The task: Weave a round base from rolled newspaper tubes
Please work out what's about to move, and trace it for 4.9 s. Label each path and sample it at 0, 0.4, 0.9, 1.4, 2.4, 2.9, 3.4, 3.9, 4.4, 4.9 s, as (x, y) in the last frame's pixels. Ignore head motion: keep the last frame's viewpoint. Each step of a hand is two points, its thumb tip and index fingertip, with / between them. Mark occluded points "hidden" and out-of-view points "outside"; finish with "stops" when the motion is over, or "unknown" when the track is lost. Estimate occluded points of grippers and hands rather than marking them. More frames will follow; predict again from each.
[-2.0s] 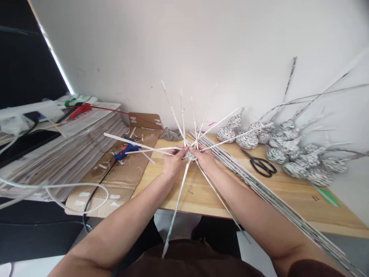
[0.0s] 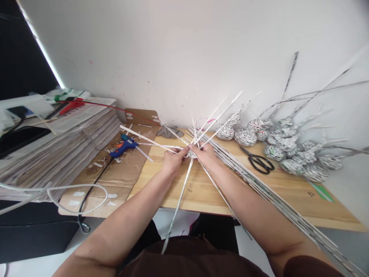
woven newspaper base with radiating spokes: (193, 153) (195, 151) (200, 149) (198, 153) (196, 155) (192, 145) (195, 153) (194, 150) stops
left hand: (190, 147)/(187, 152) (178, 141)/(179, 143) (190, 141)/(189, 144) (192, 148)/(193, 147) (194, 149)/(189, 148) (188, 142)/(180, 143) (194, 148)/(186, 148) (192, 145)/(186, 145) (193, 146)/(186, 146) (191, 144)/(185, 143)
right hand: (189, 144)/(189, 148) (193, 143)/(193, 147) (195, 143)/(198, 146) (191, 147)/(194, 149) (190, 147)/(193, 148) (190, 150)/(189, 149) (192, 144)/(194, 146) (193, 141)/(193, 142) (193, 145)/(191, 144) (193, 144)/(194, 142)

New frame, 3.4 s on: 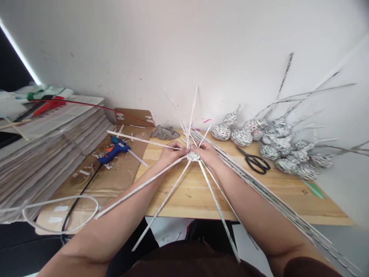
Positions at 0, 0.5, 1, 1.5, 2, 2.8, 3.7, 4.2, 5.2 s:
left hand: (192, 151)/(183, 151) (190, 148)/(183, 148) (190, 148)/(183, 148) (189, 146)/(182, 145) (192, 149)/(187, 145) (191, 148)/(185, 148) (191, 147)/(187, 147) (192, 146)/(190, 146) (189, 147)/(190, 145)

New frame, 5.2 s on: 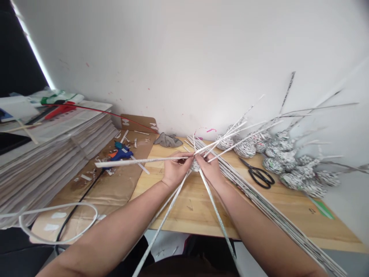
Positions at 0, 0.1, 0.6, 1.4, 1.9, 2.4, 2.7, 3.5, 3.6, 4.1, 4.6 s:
woven newspaper base with radiating spokes: (195, 165) (195, 164) (194, 165) (192, 166) (191, 163) (192, 164) (193, 163) (192, 165) (192, 165) (193, 166) (185, 152)
left hand: (193, 157)/(193, 155) (192, 157)/(192, 155) (193, 156)/(192, 156) (194, 157)/(193, 157) (193, 156)/(189, 155) (193, 157)/(188, 159) (193, 157)/(188, 159) (193, 158)/(187, 158) (194, 158)/(188, 159) (194, 158)/(189, 158) (185, 147)/(180, 149)
right hand: (195, 154)/(197, 159) (194, 154)/(196, 159) (195, 155)/(196, 161) (194, 157)/(194, 161) (192, 158)/(195, 158) (193, 158)/(194, 156) (196, 152)/(197, 154) (193, 159)/(194, 159) (193, 158)/(194, 159) (194, 156)/(198, 161) (194, 155)/(190, 150)

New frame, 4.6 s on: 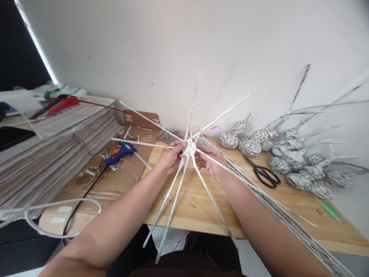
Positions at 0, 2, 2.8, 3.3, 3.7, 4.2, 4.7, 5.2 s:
woven newspaper base with radiating spokes: (190, 148) (200, 162) (201, 158) stops
left hand: (189, 143)/(184, 146) (200, 155)/(192, 154) (202, 152)/(195, 150) stops
right hand: (199, 152)/(194, 147) (196, 152)/(197, 155) (200, 149)/(200, 154) (200, 149)/(201, 155) (204, 146)/(205, 148) (201, 152)/(199, 146) (200, 152)/(200, 150) (199, 151)/(201, 151)

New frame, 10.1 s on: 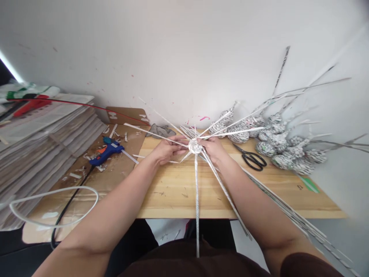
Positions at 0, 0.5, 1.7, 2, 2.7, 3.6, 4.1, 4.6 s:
woven newspaper base with radiating spokes: (195, 146) (189, 155) (182, 140) (191, 135) (187, 149) stops
left hand: (185, 148)/(186, 139) (186, 143)/(186, 144) (180, 133)/(176, 136) (190, 125)/(185, 127) (188, 141)/(181, 143) (188, 145)/(183, 147) (190, 146)/(184, 147) (187, 145)/(182, 145)
right hand: (195, 140)/(197, 141) (188, 148)/(188, 148) (187, 143)/(183, 143) (193, 136)/(176, 150) (186, 141)/(188, 143) (188, 143)/(189, 147) (189, 143)/(190, 147) (187, 142)/(189, 144)

